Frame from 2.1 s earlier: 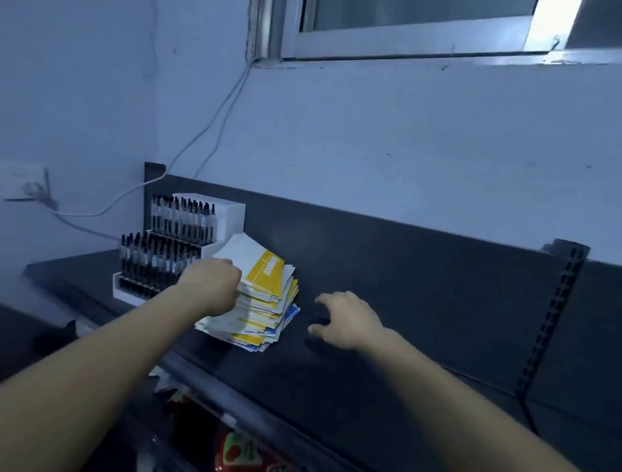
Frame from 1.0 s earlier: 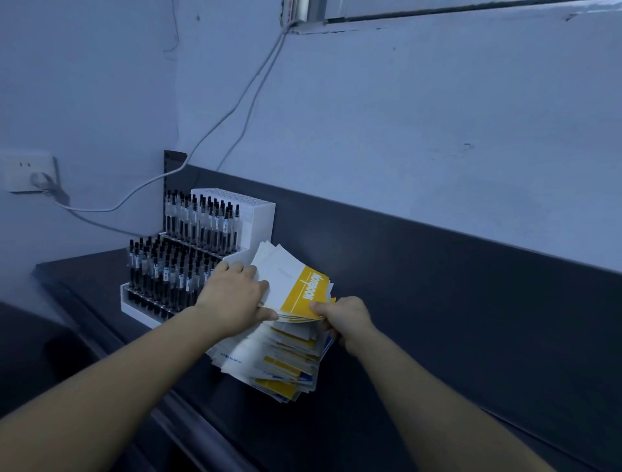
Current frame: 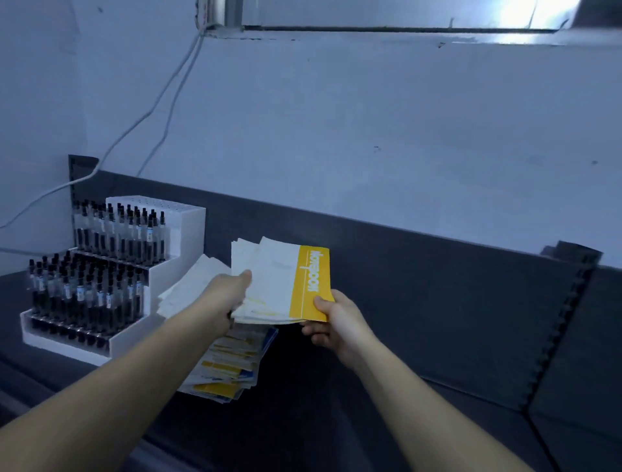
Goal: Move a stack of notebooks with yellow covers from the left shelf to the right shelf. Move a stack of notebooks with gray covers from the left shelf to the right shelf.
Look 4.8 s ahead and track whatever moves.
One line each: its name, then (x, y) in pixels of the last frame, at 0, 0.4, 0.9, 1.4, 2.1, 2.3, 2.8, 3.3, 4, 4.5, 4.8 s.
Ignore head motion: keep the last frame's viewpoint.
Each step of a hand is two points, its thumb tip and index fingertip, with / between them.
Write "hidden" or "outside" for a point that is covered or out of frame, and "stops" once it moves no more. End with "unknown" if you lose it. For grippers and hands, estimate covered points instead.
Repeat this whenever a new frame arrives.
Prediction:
stack of yellow-covered notebooks: (282, 282) (433, 313) outside outside outside outside outside outside outside hidden hidden
left hand: (250, 272)/(254, 287) (388, 311)/(391, 300) outside/(615, 361) outside outside outside outside outside outside outside outside
right hand: (316, 299)/(308, 298) (466, 330)/(455, 340) outside outside outside outside outside outside outside outside outside

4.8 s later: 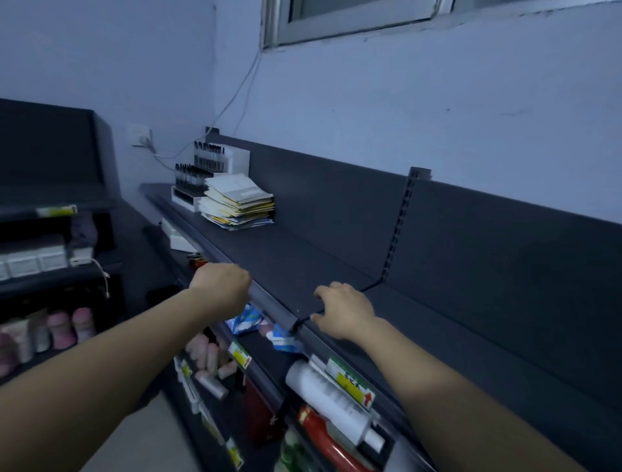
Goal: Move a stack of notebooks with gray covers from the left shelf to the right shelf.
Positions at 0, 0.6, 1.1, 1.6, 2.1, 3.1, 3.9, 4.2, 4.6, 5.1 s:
stack of gray-covered notebooks: (237, 189) (237, 189) (237, 189) (242, 192) (245, 190) (249, 202) (259, 195) (271, 198) (291, 214) (337, 241)
left hand: (246, 292)/(240, 286) (220, 235)/(214, 232) (220, 206)/(213, 204) (227, 187)/(222, 182) (233, 186)/(227, 182) (239, 198)/(231, 190) (250, 170)/(244, 183) (267, 177)/(262, 194) (289, 212)/(286, 215) (348, 244)/(345, 250)
right hand: (311, 312)/(318, 294) (261, 245)/(267, 234) (242, 220)/(251, 215) (231, 197)/(244, 196) (228, 194)/(240, 199) (255, 203)/(264, 205) (277, 207)/(274, 207) (293, 212)/(288, 213) (319, 227)/(313, 229) (383, 259)/(368, 260)

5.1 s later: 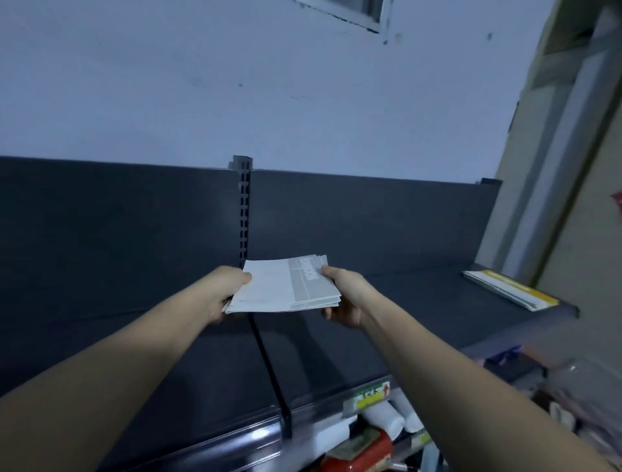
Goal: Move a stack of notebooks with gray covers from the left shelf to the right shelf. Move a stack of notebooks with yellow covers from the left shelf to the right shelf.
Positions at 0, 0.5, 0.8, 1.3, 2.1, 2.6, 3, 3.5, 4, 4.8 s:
stack of gray-covered notebooks: (285, 284) (415, 280) (448, 289) (466, 293) (476, 297) stops
left hand: (249, 280)/(254, 289) (380, 264)/(382, 276) (421, 282)/(432, 287) (451, 292)/(446, 294) (439, 288)/(419, 290) (328, 328)/(305, 320) (124, 450)/(85, 441) outside outside outside
right hand: (322, 272)/(313, 282) (439, 276)/(441, 283) (466, 281)/(466, 288) (476, 285)/(475, 291) (455, 283)/(451, 275) (360, 312)/(345, 295) (229, 370)/(209, 343) outside outside outside

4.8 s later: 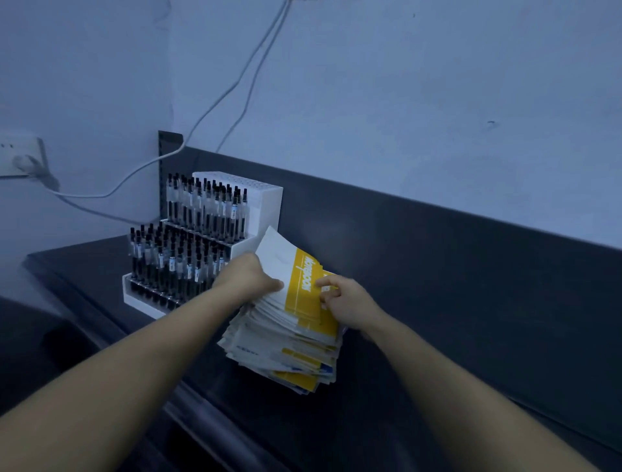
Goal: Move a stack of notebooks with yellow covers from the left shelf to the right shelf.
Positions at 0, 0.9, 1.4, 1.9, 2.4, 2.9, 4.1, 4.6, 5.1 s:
stack of yellow-covered notebooks: (290, 277) (287, 266) (347, 263) (548, 372) outside outside hidden hidden hidden
left hand: (281, 282)/(261, 279) (265, 262)/(258, 247) (315, 264)/(315, 248) (500, 377)/(520, 361) outside outside unknown
right hand: (329, 294)/(312, 286) (311, 288)/(316, 271) (383, 284)/(383, 277) outside outside unknown

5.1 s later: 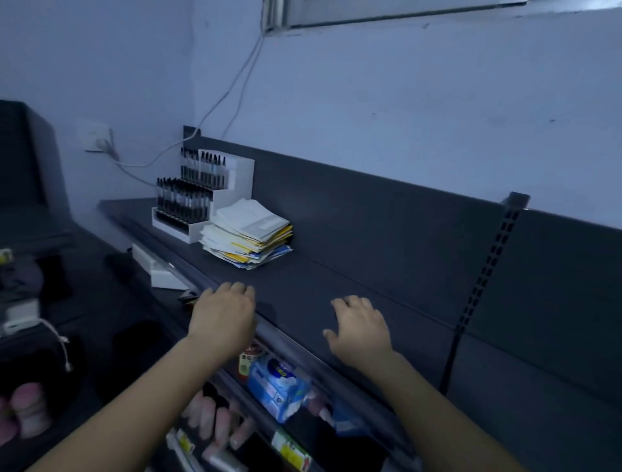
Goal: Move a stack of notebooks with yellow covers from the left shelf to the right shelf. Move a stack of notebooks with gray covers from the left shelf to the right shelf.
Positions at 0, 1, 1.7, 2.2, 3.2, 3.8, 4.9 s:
stack of gray-covered notebooks: (251, 220) (251, 218) (257, 224) (271, 229) (339, 252) (512, 352) outside
left hand: (258, 308)/(254, 287) (229, 221)/(225, 214) (250, 224)/(239, 222) (246, 219)/(236, 223) (317, 230)/(312, 241) (478, 317)/(463, 334) outside
right hand: (324, 325)/(332, 301) (248, 239)/(265, 228) (266, 232)/(275, 233) (284, 235)/(285, 230) (360, 257)/(357, 268) (587, 390)/(577, 397) outside

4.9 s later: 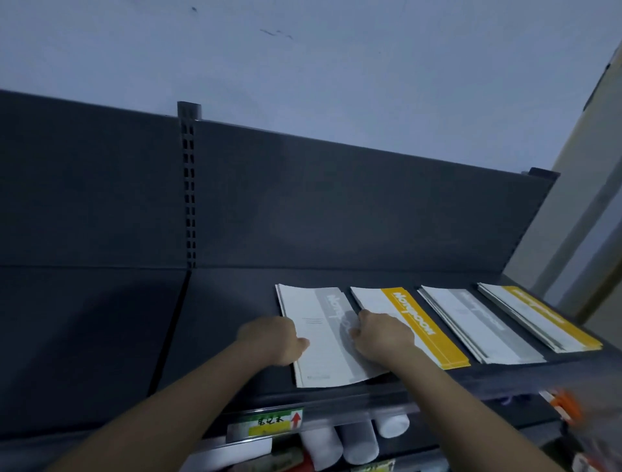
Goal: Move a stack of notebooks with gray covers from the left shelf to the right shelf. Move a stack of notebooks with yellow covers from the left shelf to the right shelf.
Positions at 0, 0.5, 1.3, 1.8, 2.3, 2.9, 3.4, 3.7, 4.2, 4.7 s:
stack of gray-covered notebooks: (328, 334) (309, 337) stops
stack of yellow-covered notebooks: outside outside outside outside outside outside outside outside outside (147, 249)
left hand: (305, 336)/(285, 340) (244, 314)/(222, 313) outside outside outside outside outside outside outside (68, 262)/(37, 274)
right hand: (352, 320)/(363, 318) (288, 308)/(296, 289) outside outside outside outside outside outside outside (197, 248)/(184, 273)

